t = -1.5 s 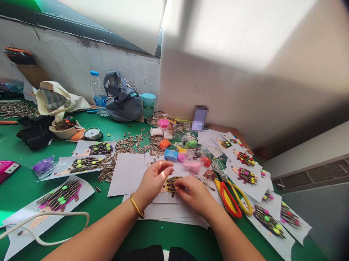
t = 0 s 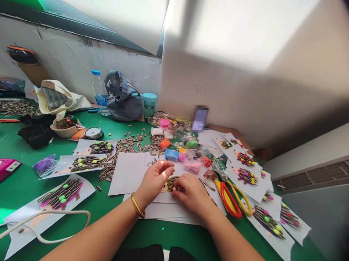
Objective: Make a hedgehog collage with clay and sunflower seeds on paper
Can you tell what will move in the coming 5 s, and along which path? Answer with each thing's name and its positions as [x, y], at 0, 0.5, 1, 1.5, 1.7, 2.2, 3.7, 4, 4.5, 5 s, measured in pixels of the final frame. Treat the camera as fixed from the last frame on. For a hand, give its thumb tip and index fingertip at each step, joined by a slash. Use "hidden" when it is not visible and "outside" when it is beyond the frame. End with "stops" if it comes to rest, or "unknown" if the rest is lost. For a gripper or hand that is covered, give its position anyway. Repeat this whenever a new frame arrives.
left hand: [174, 168]/[174, 166] [174, 168]/[174, 166] [174, 168]/[174, 166] [175, 168]/[174, 166] [174, 168]/[174, 166] [174, 167]/[174, 168] [167, 162]/[169, 161] stops
right hand: [174, 192]/[177, 190] [173, 191]/[176, 189] [173, 193]/[176, 189] [175, 189]/[176, 189] [176, 189]/[177, 189] [179, 186]/[178, 188] [177, 179]/[174, 180] [176, 179]/[173, 181] stops

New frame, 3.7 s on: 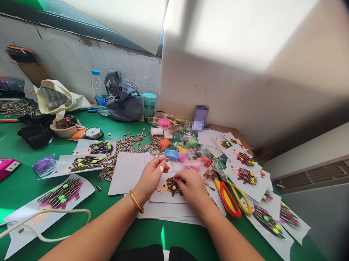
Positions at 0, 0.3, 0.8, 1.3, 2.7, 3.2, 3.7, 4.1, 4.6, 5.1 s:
magenta clay lump: [182, 157] [182, 157] [182, 157] [182, 157] [171, 165] [171, 163] [175, 170] [180, 176] stops
left hand: [167, 162]/[169, 161] [167, 161]/[168, 161] [167, 161]/[169, 160] [166, 161]/[168, 160] [176, 172]/[171, 162] [174, 164]/[173, 162] [179, 170]/[177, 168] [181, 177]/[182, 174] [178, 177]/[182, 170] [179, 177]/[177, 173]
right hand: [177, 179]/[174, 180] [176, 179]/[173, 180] [175, 179]/[172, 181] [175, 180]/[172, 181] [189, 170]/[184, 161] [200, 164]/[203, 153] [191, 170]/[192, 158] [182, 179]/[178, 167] [184, 178]/[181, 168] [180, 181]/[178, 173]

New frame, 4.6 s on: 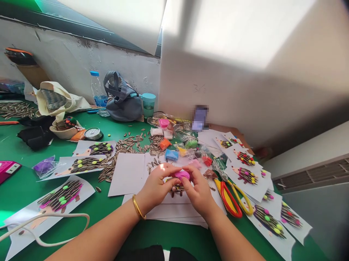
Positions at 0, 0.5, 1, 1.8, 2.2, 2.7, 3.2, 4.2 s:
magenta clay lump: [182, 175] [181, 176] [183, 176] [182, 178] [184, 175] [186, 175] [197, 167] [187, 172]
left hand: [178, 178]/[182, 170] [179, 177]/[177, 173] [175, 170]/[176, 165] [179, 176]/[178, 174] [177, 170]/[177, 166] [176, 169]/[176, 165] [175, 167]/[175, 167] [181, 181]/[186, 168]
right hand: [184, 178]/[181, 169] [180, 182]/[178, 173] [181, 181]/[180, 174] [179, 183]/[179, 174] [184, 179]/[183, 170] [185, 178]/[184, 168] [198, 168]/[197, 163] [189, 173]/[189, 169]

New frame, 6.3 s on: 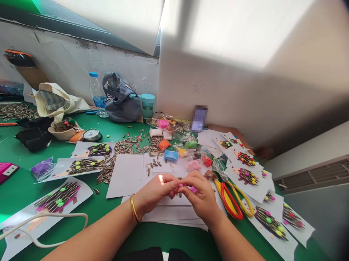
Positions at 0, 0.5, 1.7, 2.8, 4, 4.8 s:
small magenta clay ball: [181, 186] hidden [178, 182] [191, 172] [182, 184] [180, 183]
left hand: [182, 181]/[179, 194] [182, 181]/[179, 192] [179, 174]/[177, 190] [163, 160]/[170, 169] stops
right hand: [180, 187]/[177, 185] [182, 185]/[179, 182] [183, 184]/[179, 181] [193, 174]/[191, 171] [185, 183]/[183, 184] [183, 182]/[182, 184]

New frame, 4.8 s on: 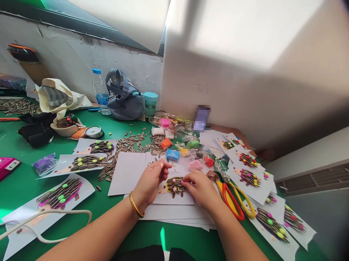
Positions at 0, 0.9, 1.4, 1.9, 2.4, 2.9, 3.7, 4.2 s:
light pink clay in plastic bag: [196, 165] [195, 165] [194, 169] [188, 178] [187, 185] [187, 182] [185, 179] [185, 178]
left hand: [166, 159]/[170, 167] [166, 160]/[171, 167] [174, 166]/[176, 171] [177, 179]/[183, 175] [182, 184]/[182, 184] [182, 182]/[183, 181] [176, 175]/[177, 177] [175, 173]/[177, 169]
right hand: [185, 182]/[183, 183] [199, 171]/[197, 161] [200, 170]/[197, 164] [189, 181]/[188, 175] [190, 180]/[185, 184] [190, 179]/[184, 181] [189, 179]/[185, 177] [190, 179]/[185, 178]

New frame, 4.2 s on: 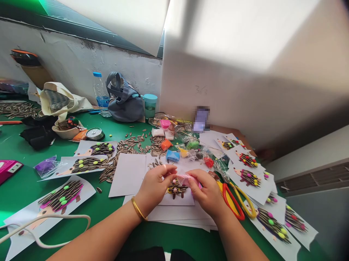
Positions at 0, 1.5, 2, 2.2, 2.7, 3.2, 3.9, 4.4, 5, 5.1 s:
light pink clay in plastic bag: [185, 179] [195, 166] [197, 166] [198, 166] [201, 167] stops
left hand: [175, 174]/[177, 170] [178, 169]/[180, 167] [181, 175]/[177, 173] [179, 171]/[179, 173] [184, 178]/[176, 191] [185, 179]/[182, 192] [187, 182]/[182, 192] [184, 178]/[181, 191] [187, 182]/[183, 192] [185, 179]/[182, 192]
right hand: [190, 180]/[186, 179] [201, 170]/[198, 162] [192, 178]/[187, 170] [191, 180]/[186, 172] [182, 188]/[179, 183] [184, 187]/[180, 181] [183, 187]/[182, 184] [186, 187]/[180, 181] [184, 188]/[183, 183] [185, 186]/[181, 181]

